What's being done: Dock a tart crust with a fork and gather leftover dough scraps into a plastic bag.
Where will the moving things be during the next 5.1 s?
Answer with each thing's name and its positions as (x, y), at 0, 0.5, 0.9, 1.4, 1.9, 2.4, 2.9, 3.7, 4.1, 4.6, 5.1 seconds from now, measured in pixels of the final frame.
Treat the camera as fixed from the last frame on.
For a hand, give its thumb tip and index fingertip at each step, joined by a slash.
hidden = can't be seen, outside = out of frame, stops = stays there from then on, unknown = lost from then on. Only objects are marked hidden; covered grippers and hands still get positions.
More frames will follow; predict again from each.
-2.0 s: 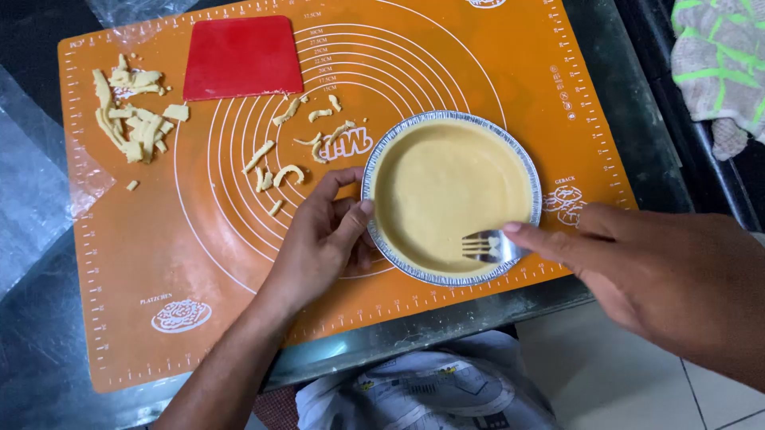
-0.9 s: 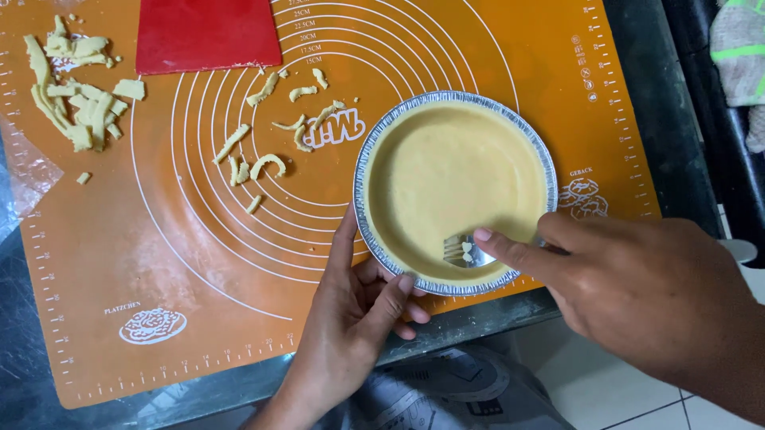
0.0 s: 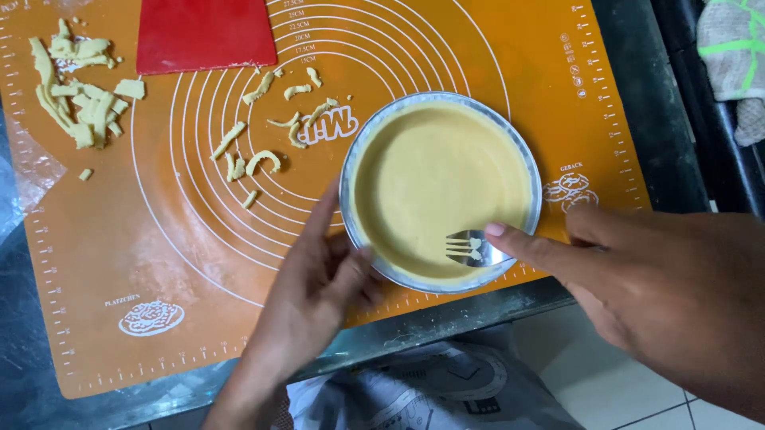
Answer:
metal fork: (490, 248) (466, 247) (463, 249) (470, 246) (466, 243) (472, 248) (467, 252) (483, 243) (474, 255) stops
left hand: (368, 250)/(341, 179) (402, 267)/(355, 202) (409, 270)/(356, 208) (405, 270)/(347, 202) (410, 269)/(354, 206) (409, 279)/(352, 219) (411, 283)/(353, 220) (403, 277)/(348, 218) (397, 281)/(345, 217) (405, 275)/(349, 210) (416, 282)/(362, 218)
right hand: (591, 290)/(506, 233) (544, 285)/(480, 231) (539, 285)/(470, 233) (544, 283)/(480, 227) (535, 278)/(475, 226) (553, 289)/(481, 231) (542, 291)/(479, 238) (550, 278)/(497, 223) (545, 297)/(483, 239) (556, 291)/(483, 230) (553, 301)/(485, 241)

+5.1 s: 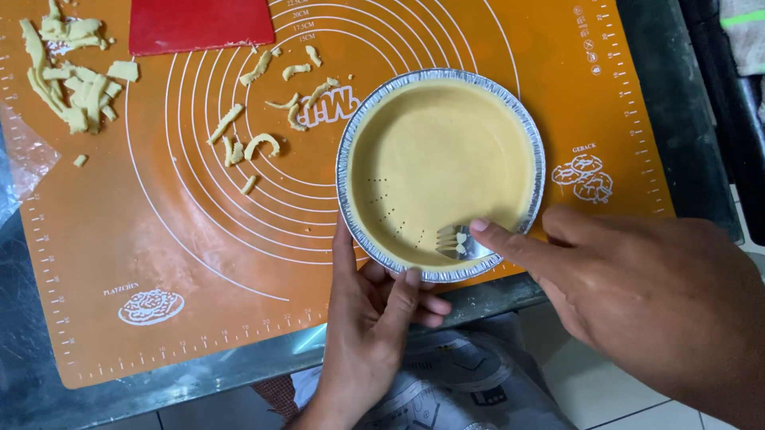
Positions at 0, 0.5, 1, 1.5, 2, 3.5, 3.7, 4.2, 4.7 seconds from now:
foil pan with tart crust: (441, 176) (444, 175) (441, 168) (453, 171) (454, 167) (462, 169) (454, 162) (459, 168) (453, 170)
metal fork: (476, 242) (470, 244) (470, 237) (467, 242) (478, 237) (476, 237) (493, 234) (481, 240) (495, 237)
left hand: (412, 270)/(357, 204) (414, 269)/(355, 203) (414, 264)/(356, 199) (424, 266)/(360, 200) (433, 264)/(369, 199) (425, 257)/(374, 189) (405, 247)/(340, 180) (429, 263)/(375, 198) (415, 257)/(361, 185)
right hand: (555, 290)/(485, 228) (548, 288)/(481, 227) (550, 283)/(483, 223) (542, 288)/(481, 227) (556, 283)/(494, 221) (551, 283)/(492, 222) (549, 280)/(502, 216) (560, 283)/(495, 222) (559, 284)/(507, 224)

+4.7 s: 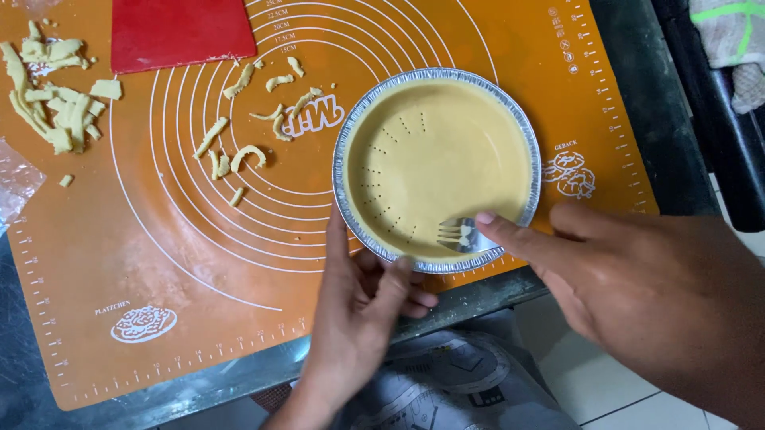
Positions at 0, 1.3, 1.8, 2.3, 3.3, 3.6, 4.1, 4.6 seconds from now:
foil pan with tart crust: (438, 171) (451, 176) (447, 175) (448, 172) (445, 166) (447, 170) stops
metal fork: (482, 235) (470, 245) (478, 241) (472, 239) (461, 231) (484, 234) (475, 240) (487, 231)
left hand: (404, 259)/(348, 189) (423, 274)/(355, 211) (411, 266)/(340, 195) (425, 266)/(355, 199) (418, 259)/(351, 192) (410, 262)/(346, 195) (427, 269)/(365, 202) (398, 255)/(333, 189)
right hand: (546, 280)/(494, 222) (542, 287)/(483, 231) (553, 287)/(488, 222) (542, 279)/(484, 219) (531, 266)/(475, 215) (539, 277)/(491, 214) (552, 280)/(490, 224) (538, 274)/(483, 217)

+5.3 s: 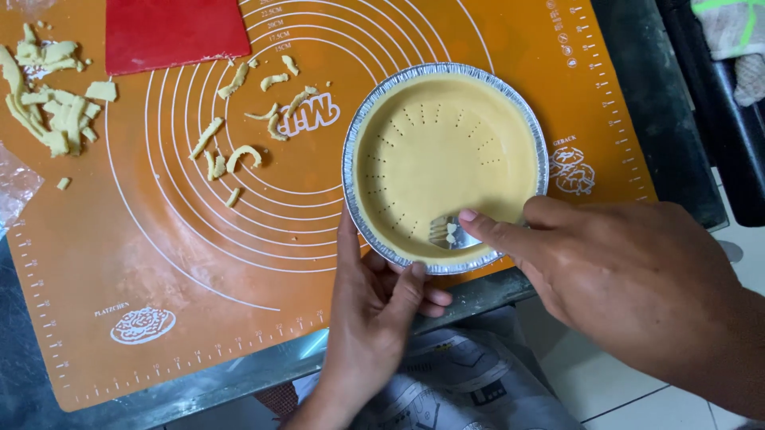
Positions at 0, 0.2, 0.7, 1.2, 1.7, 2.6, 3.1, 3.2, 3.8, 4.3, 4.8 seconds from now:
metal fork: (465, 233) (482, 231) (473, 235) (477, 234) (467, 237) (473, 241) (482, 231) (473, 235) (465, 234) (473, 234) (467, 230)
left hand: (418, 263)/(359, 195) (395, 255)/(331, 186) (418, 268)/(359, 208) (405, 261)/(342, 196) (421, 269)/(355, 206) (425, 273)/(364, 211) (405, 258)/(345, 195) (420, 264)/(367, 205) (420, 265)/(372, 200) (425, 270)/(368, 207) (418, 262)/(370, 202)

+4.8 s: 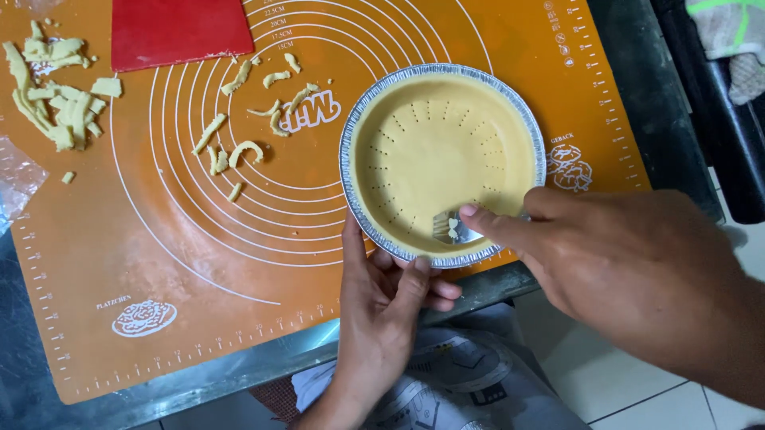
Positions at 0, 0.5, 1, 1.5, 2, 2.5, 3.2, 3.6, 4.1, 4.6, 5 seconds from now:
foil pan with tart crust: (442, 166) (454, 191) (456, 191) (452, 191) (455, 191) (449, 194) (459, 186) stops
metal fork: (467, 228) (474, 224) (473, 223) (475, 218) (471, 218) (473, 223) (499, 213) (479, 219) (485, 217) (487, 224) (506, 221)
left hand: (419, 258)/(372, 199) (431, 285)/(374, 225) (431, 284)/(375, 221) (418, 278)/(363, 209) (416, 279)/(364, 212) (413, 280)/(359, 208) (381, 249)/(334, 182) (422, 279)/(371, 212) (416, 277)/(364, 205) (432, 283)/(373, 216) (404, 267)/(357, 191)
right hand: (539, 267)/(484, 211) (543, 255)/(486, 207) (541, 250)/(487, 204) (529, 252)/(482, 201) (528, 245)/(479, 201) (544, 251)/(483, 204) (562, 253)/(508, 198) (549, 252)/(498, 205) (524, 251)/(488, 199) (558, 259)/(505, 211) (554, 254)/(509, 200)

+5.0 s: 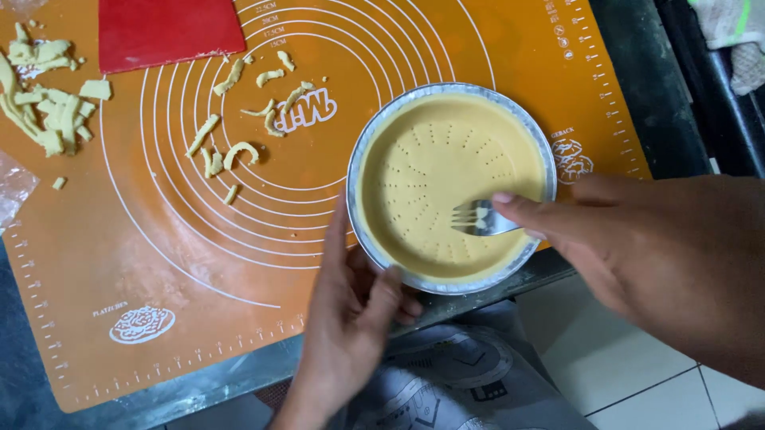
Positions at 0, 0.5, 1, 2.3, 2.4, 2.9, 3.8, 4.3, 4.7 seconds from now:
foil pan with tart crust: (452, 189) (447, 184) (443, 182) (444, 182) (443, 181) (447, 191) (448, 192) (437, 182) (439, 183)
metal fork: (497, 217) (475, 220) (498, 199) (480, 215) (476, 215) (493, 215) (486, 221) (473, 216) (473, 213)
left hand: (396, 268)/(346, 192) (417, 279)/(361, 216) (376, 258)/(315, 190) (420, 280)/(354, 208) (419, 280)/(357, 217) (392, 276)/(344, 200) (406, 284)/(349, 208) (420, 281)/(351, 219) (421, 284)/(351, 226)
right hand: (546, 250)/(500, 196) (547, 255)/(487, 204) (547, 234)/(499, 179) (531, 249)/(485, 198) (537, 238)/(482, 194) (538, 256)/(491, 198) (535, 259)/(490, 204) (534, 250)/(482, 199) (539, 241)/(481, 195)

